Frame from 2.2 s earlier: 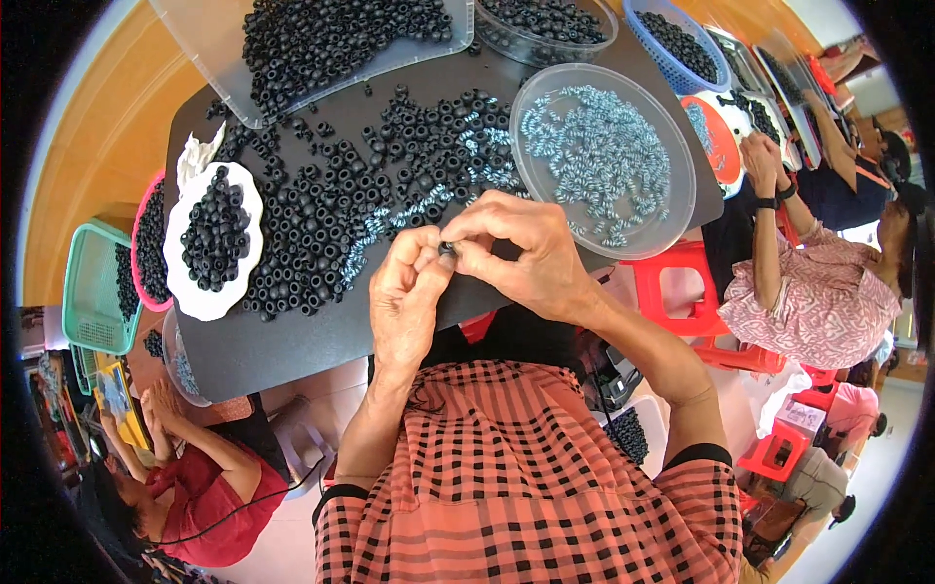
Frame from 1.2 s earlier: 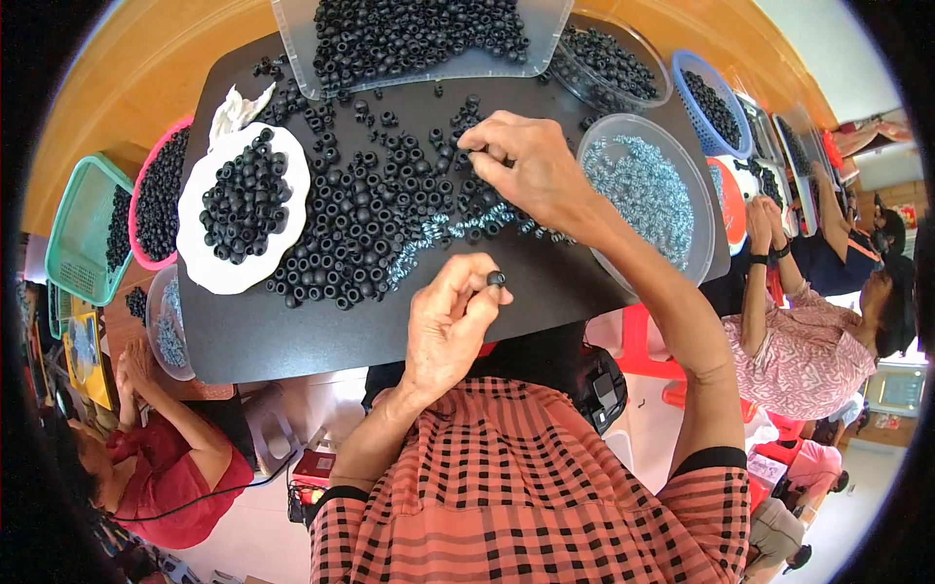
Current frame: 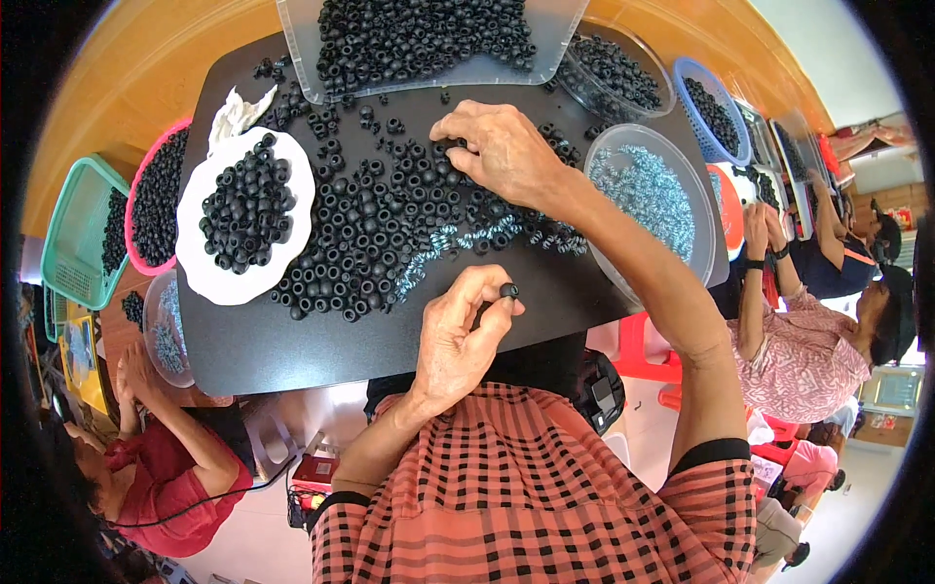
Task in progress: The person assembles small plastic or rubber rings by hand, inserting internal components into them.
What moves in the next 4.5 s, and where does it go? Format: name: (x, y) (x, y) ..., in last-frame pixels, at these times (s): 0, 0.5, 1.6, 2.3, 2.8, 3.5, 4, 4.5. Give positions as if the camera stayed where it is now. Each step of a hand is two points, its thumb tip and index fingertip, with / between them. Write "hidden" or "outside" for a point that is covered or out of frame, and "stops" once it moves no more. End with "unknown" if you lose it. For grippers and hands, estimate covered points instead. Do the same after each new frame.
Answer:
black plastic ring: (508, 291) (510, 291) (484, 274) (473, 272) (474, 271) (489, 276) stops
left hand: (503, 304)/(510, 286) (505, 303)/(511, 285) (483, 283)/(487, 268) (472, 280)/(474, 265) (472, 280)/(477, 267) (486, 286)/(489, 272) (492, 289)/(495, 281) (491, 291)/(493, 283)
right hand: (456, 149)/(443, 136) (453, 164)/(435, 156) (511, 254)/(506, 235) (497, 292)/(487, 266) (518, 264)/(513, 260) (513, 281)/(505, 264) stops

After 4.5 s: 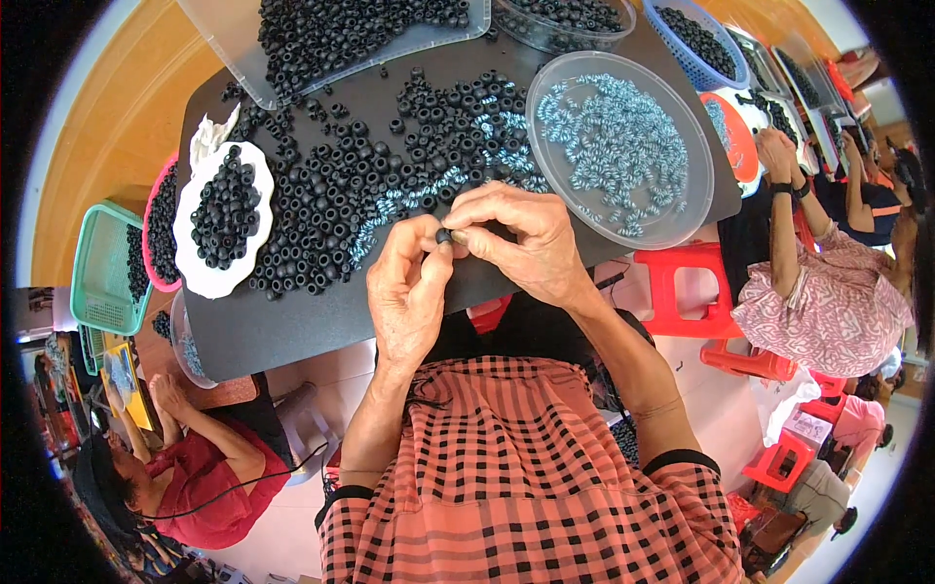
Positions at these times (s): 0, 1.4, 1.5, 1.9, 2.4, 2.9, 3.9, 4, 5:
left hand: (445, 247)/(446, 239) (441, 245)/(445, 234) (439, 246)/(443, 233) (435, 239)/(440, 221) (441, 244)/(447, 234) (441, 243)/(450, 228) (435, 237)/(449, 225) (436, 236)/(450, 224) (427, 233)/(449, 232)
right hand: (462, 236)/(452, 222) (457, 238)/(445, 212) (455, 241)/(442, 212) (452, 254)/(431, 209) (447, 254)/(445, 206) (455, 253)/(450, 201) (453, 247)/(449, 208) (452, 247)/(448, 208) (445, 253)/(436, 214)

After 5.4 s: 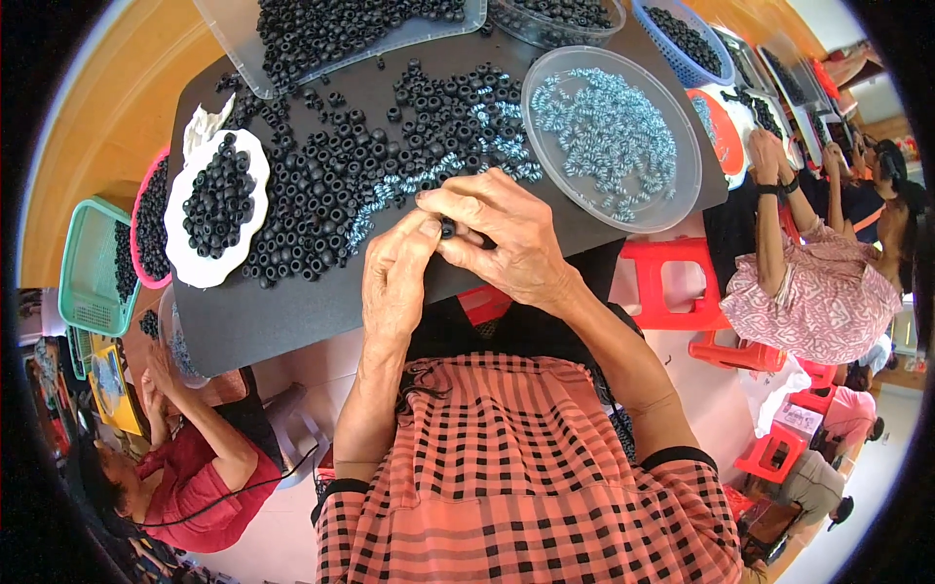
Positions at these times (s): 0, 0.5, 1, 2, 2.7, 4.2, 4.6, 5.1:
black plastic ring: (447, 228) (450, 225) (448, 229) (451, 227) (471, 216) hidden hidden (437, 223)
left hand: (430, 219)/(454, 220) (431, 224)/(454, 223) (433, 224)/(459, 225) (430, 221)/(448, 223) (427, 210)/(444, 222) (403, 199)/(421, 204) (406, 190)/(426, 187) (398, 197)/(422, 192)
right hand: (443, 244)/(431, 200) (446, 244)/(438, 199) (447, 245)/(440, 201) (454, 236)/(460, 217) (462, 228)/(469, 204) (419, 227)/(443, 223) (430, 221)/(444, 210) (435, 245)/(433, 215)

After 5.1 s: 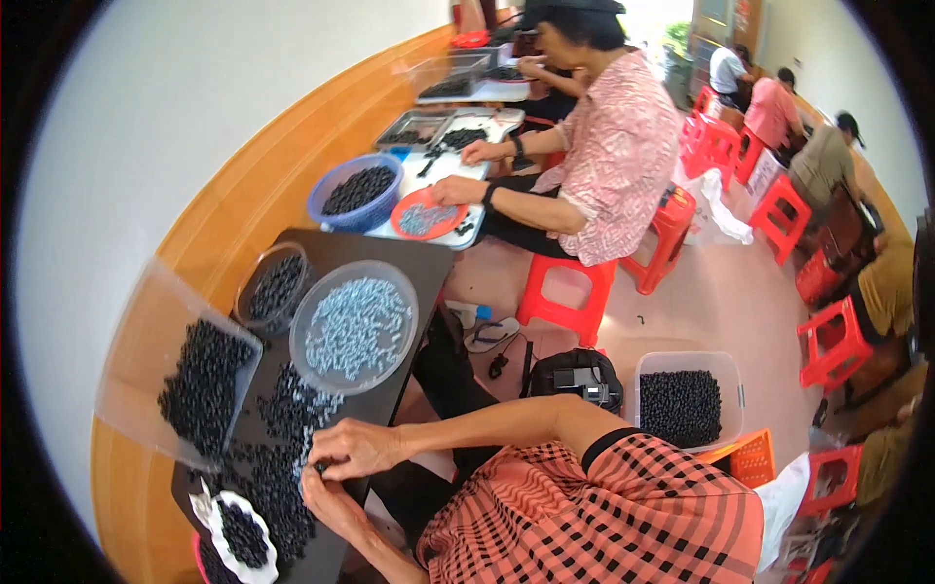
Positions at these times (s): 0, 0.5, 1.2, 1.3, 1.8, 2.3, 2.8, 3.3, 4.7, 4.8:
left hand: (304, 470)/(315, 456) (318, 471)/(340, 470) (331, 465)/(352, 466) (335, 464)/(352, 464) stops
right hand: (330, 477)/(315, 466) (309, 446)/(288, 434) (247, 331)/(243, 329) (246, 343)/(238, 343) (228, 362)/(214, 360) (232, 408)/(221, 395) (257, 421)/(252, 421) (267, 410)/(265, 408) (268, 422)/(260, 426) (269, 423)/(260, 426)

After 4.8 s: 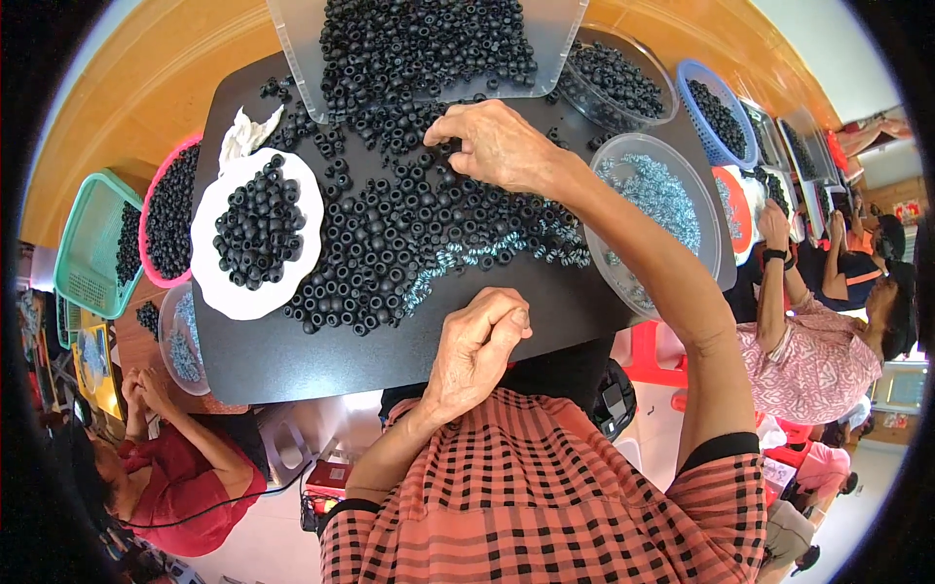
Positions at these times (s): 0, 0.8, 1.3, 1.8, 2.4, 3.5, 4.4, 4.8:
black plastic ring: hidden hidden hidden (487, 283) (497, 286) (493, 291) (489, 297) (494, 305)
left hand: (521, 312)/(519, 326) (518, 311)/(524, 325) (515, 309)/(523, 321) (464, 285)/(477, 261) (490, 291)/(497, 280) (490, 294)/(496, 287) (484, 303)/(490, 293) (484, 310)/(491, 300)
right hand: (457, 157)/(439, 144) (446, 156)/(437, 140) (452, 182)/(441, 163) (491, 293)/(482, 275) (514, 297)/(516, 282) (512, 300)/(519, 292) (505, 319)/(515, 299) (509, 318)/(521, 306)

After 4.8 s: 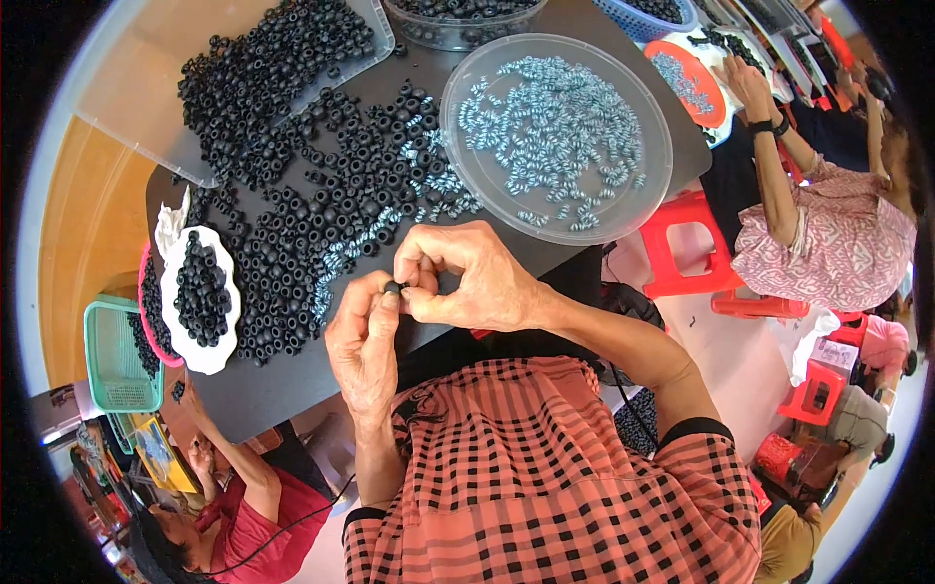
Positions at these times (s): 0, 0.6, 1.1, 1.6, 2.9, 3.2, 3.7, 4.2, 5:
small black plastic insert: (403, 285) (405, 285) (411, 286) (417, 286) (406, 247) (406, 247) (406, 247) (406, 247) hidden
left hand: (385, 297)/(393, 283) (386, 295)/(394, 286) (368, 296)/(377, 283) (404, 296)/(402, 286) (374, 294)/(376, 286) (377, 292)/(379, 284) (378, 291)/(380, 283) (377, 291)/(380, 281) (387, 289)/(391, 279)
right hand: (411, 297)/(415, 281) (410, 301)/(408, 280) (419, 283)/(414, 270) (423, 293)/(424, 282) (453, 215)/(440, 202) (505, 133)/(496, 131) (478, 150)/(471, 142) (465, 162)/(458, 151) (403, 288)/(390, 274)

